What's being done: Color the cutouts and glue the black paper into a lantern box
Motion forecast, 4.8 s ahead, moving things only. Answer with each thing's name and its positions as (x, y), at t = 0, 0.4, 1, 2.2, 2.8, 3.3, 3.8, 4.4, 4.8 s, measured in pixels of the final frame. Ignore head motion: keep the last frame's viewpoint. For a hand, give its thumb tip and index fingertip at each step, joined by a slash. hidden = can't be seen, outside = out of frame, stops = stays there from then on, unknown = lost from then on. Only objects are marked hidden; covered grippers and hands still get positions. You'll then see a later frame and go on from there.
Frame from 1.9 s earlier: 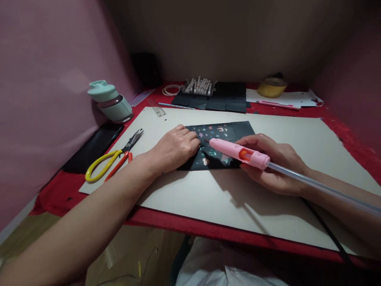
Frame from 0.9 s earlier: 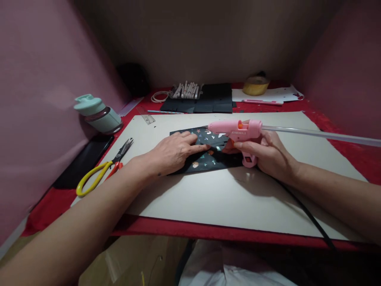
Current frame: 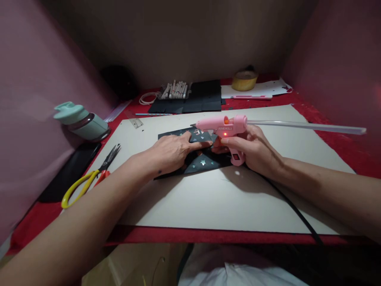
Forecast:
pink hot glue gun: (227, 128) (227, 128) (229, 133) (249, 127) (244, 134) (244, 136) (244, 148) (234, 156) (233, 152)
black paper lantern box with colored cutouts: (195, 152) (193, 153) (192, 150) (203, 147) stops
left hand: (181, 153)/(206, 145) (171, 152)/(192, 150) (178, 151)/(183, 140) (198, 146)/(198, 129) (197, 145)/(197, 132) (201, 146)/(195, 146) (196, 142)/(193, 146) stops
right hand: (218, 141)/(216, 141) (218, 141)/(223, 147) (219, 149)/(223, 136) (238, 142)/(246, 127) (236, 148)/(240, 135) (238, 149)/(240, 136) (244, 160)/(236, 148) (235, 165)/(225, 155) (233, 160)/(225, 152)

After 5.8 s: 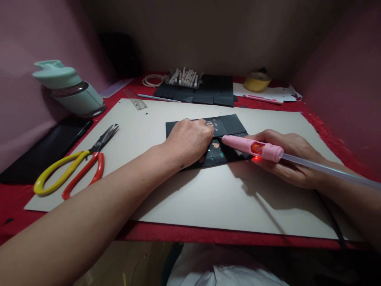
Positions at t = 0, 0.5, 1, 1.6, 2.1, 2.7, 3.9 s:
pink hot glue gun: (255, 148) (258, 148) (304, 127) (308, 110) (309, 114) (284, 126) (228, 156)
left hand: (206, 135)/(201, 139) (205, 138)/(205, 137) (215, 141)/(217, 137) (205, 138)/(223, 134) (202, 122)/(214, 114) (179, 140)/(184, 134) (183, 141)/(182, 146)
right hand: (255, 157)/(248, 150) (257, 157)/(250, 149) (284, 142)/(292, 127) (295, 125)/(294, 128) (296, 126)/(296, 133) (273, 140)/(270, 131) (228, 166)/(216, 154)

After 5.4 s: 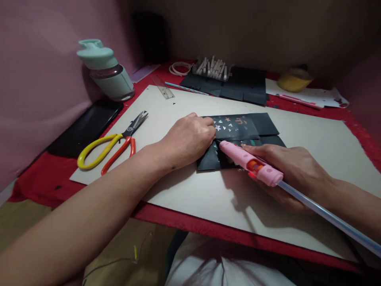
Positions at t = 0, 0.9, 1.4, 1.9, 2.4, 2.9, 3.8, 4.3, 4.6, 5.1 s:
pink hot glue gun: (252, 164) (271, 164) (334, 121) (362, 108) (343, 118) (341, 120) (345, 127) outside stops
black paper lantern box with colored cutouts: (237, 139) (235, 138) (242, 141) (247, 141) (259, 140) (258, 140) (254, 141) (254, 141) (248, 141) (246, 133)
left hand: (209, 134)/(206, 140) (211, 137)/(210, 139) (202, 143)/(213, 144) (196, 139)/(221, 131) (219, 133)/(237, 125) (240, 138)/(248, 135) (201, 115)/(199, 109) (208, 122)/(193, 109) (221, 135)/(205, 107) (208, 124)/(206, 100)
right hand: (254, 176)/(250, 168) (269, 175)/(257, 158) (311, 135)/(311, 130) (349, 116)/(361, 104) (333, 127)/(342, 120) (331, 125)/(333, 122) (329, 135)/(345, 125) (339, 136)/(334, 126) (280, 141)/(275, 121) (276, 133)/(271, 109)

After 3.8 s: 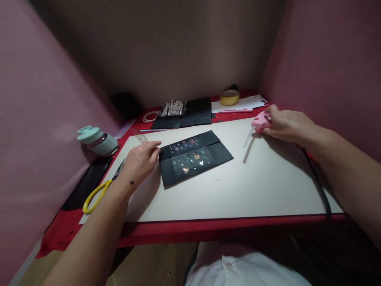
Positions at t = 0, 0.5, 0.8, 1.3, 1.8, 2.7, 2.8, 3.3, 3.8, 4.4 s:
pink hot glue gun: (262, 122) (268, 128) stops
black paper lantern box with colored cutouts: (193, 156) (193, 156) (193, 157) (186, 153) (179, 152) (169, 151) (169, 151) (172, 160) (171, 161) (174, 154)
left hand: (160, 149)/(163, 144) (164, 153)/(158, 145) (170, 160)/(162, 143) (159, 156)/(157, 141) (166, 160)/(159, 139) (161, 166)/(158, 152) (163, 169)/(160, 155) (161, 175)/(151, 155) (157, 173)/(155, 161) (172, 167)/(166, 142)
right hand: (258, 129)/(266, 119) (248, 133)/(246, 127) (220, 147)/(217, 134) (214, 143)/(209, 128) (206, 140)/(204, 126) (190, 163)/(171, 124) (189, 163)/(173, 126) (189, 158)/(175, 144) (189, 165)/(170, 143) (188, 163)/(173, 141)

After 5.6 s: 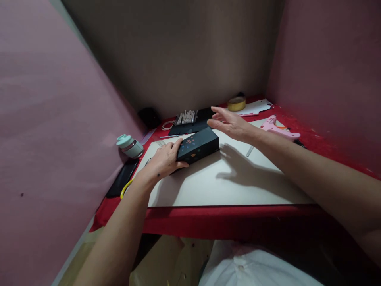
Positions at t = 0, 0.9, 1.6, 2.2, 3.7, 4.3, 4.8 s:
black paper lantern box with colored cutouts: (196, 146) (191, 147) (188, 155) (184, 154) (177, 156) (167, 142) (171, 147)
left hand: (185, 163)/(183, 140) (183, 162)/(179, 137) (183, 157)/(185, 144) (163, 169)/(149, 148) (166, 170)/(166, 170) (176, 173)/(175, 155) (89, 139)/(82, 104)
right hand: (206, 122)/(209, 109) (201, 155)/(193, 133) (185, 153)/(182, 150) (194, 152)/(182, 145) (177, 177)/(173, 142) (174, 160)/(184, 110) (185, 177)/(199, 106)

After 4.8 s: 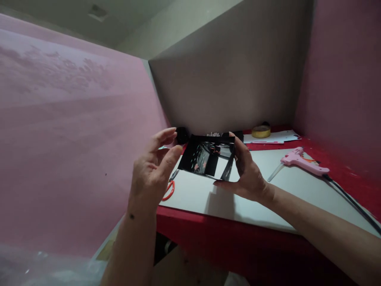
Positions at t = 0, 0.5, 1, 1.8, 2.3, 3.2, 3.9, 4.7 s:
black paper lantern box with colored cutouts: (208, 157) (220, 164) (215, 165) (220, 166) (222, 166) (221, 167) (225, 166) (229, 162)
left hand: (178, 145)/(175, 128) (208, 147)/(217, 148) (210, 146)/(212, 153) (207, 153)/(208, 148) (215, 151)/(215, 154) (213, 150)/(202, 131) (229, 161)/(221, 142) (231, 163)/(233, 139)
right hand: (214, 181)/(231, 134) (227, 178)/(226, 133) (222, 175)/(219, 135) (223, 172)/(225, 132) (223, 168)/(224, 133) (223, 167)/(222, 139) (227, 169)/(226, 136) (232, 165)/(236, 136)

